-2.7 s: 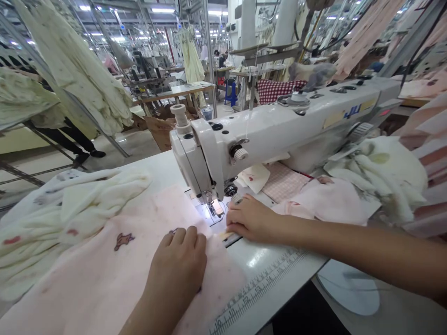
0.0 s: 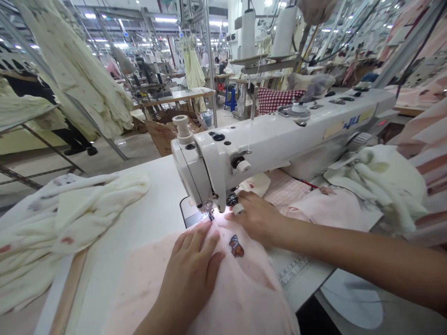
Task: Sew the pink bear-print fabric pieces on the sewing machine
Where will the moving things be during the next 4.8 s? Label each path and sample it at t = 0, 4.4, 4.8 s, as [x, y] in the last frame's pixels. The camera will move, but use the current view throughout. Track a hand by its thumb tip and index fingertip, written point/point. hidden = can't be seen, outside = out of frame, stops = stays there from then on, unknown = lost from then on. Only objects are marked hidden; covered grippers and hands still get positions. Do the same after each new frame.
large pink bear-print garment: [210, 288] [59, 300] [85, 307]
left hand: [217, 252]/[221, 235] [179, 274]/[172, 242] [190, 292]/[187, 256]
right hand: [231, 220]/[226, 220] outside [302, 236]/[296, 236]

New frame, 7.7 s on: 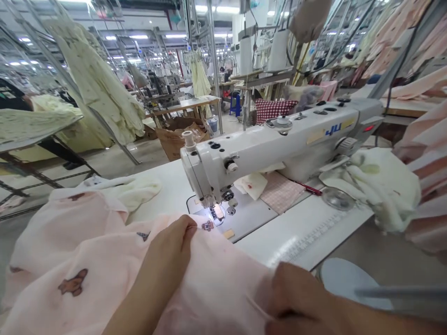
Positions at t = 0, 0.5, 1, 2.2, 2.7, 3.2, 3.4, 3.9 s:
large pink bear-print garment: [108, 265] [123, 251] [125, 252] [171, 236] [176, 231] [140, 247] [131, 245] [122, 224]
small pink bear-print fabric piece: [223, 284] [221, 265] [230, 268] [218, 243] [219, 240] [209, 246] [202, 243] [179, 222]
left hand: [192, 227]/[196, 235] [201, 217]/[203, 224] [220, 242]/[217, 220] unknown
right hand: [273, 318]/[269, 319] [274, 283]/[265, 288] [281, 285]/[266, 283] [278, 266]/[273, 269] [281, 268]/[277, 265] [276, 268]/[267, 270] [244, 255]/[242, 256] [216, 226]/[213, 225]

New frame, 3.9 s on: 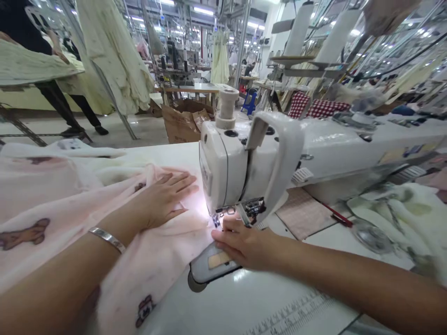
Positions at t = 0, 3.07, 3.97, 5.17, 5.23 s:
large pink bear-print garment: [87, 214] hidden hidden [106, 264] [106, 266]
right hand: [221, 243]/[215, 237] outside/[335, 331] unknown

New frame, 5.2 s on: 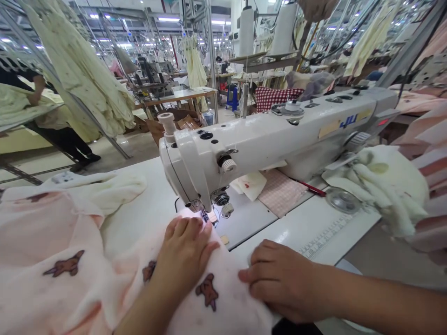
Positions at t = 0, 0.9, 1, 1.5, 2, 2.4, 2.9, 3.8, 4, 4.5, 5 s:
large pink bear-print garment: [108, 270] [123, 277] [117, 273] [107, 251] [90, 253] [78, 311] outside outside [65, 324] [85, 307] [83, 317]
left hand: [213, 239]/[212, 224] [241, 313]/[242, 276] [240, 313]/[241, 275] [200, 244]/[203, 224] [197, 237]/[197, 223] [204, 261]/[204, 247] outside/[191, 326] [137, 333]/[161, 314] [170, 243]/[178, 247] [189, 233]/[186, 242] [193, 237]/[188, 237]
right hand: [261, 296]/[258, 299] [277, 318]/[269, 313] [277, 322]/[270, 314] [221, 249]/[218, 247] [213, 251]/[209, 248] outside outside outside/[231, 310] outside/[229, 323] [223, 281]/[213, 278] [217, 265]/[228, 257]

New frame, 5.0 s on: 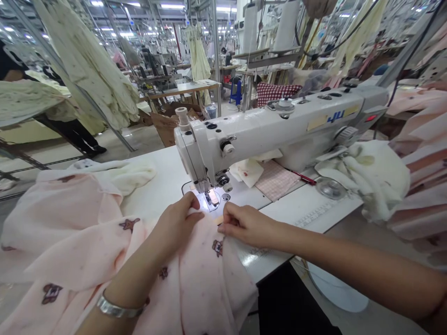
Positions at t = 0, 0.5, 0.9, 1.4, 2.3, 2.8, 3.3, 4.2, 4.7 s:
large pink bear-print garment: [122, 256] [122, 257] [121, 252] [129, 239] [147, 223] [129, 225] [130, 209] [131, 215] [129, 213]
left hand: [199, 211]/[195, 211] [204, 218]/[202, 212] [222, 236]/[215, 215] [218, 224]/[217, 212] [206, 203]/[204, 204] unknown
right hand: [219, 231]/[227, 227] [219, 224]/[213, 219] [220, 201]/[220, 200] [220, 194]/[223, 192] [222, 193]/[225, 192] [228, 249]/[221, 238] [221, 206]/[217, 205] [222, 244]/[214, 241] [214, 230]/[211, 228]

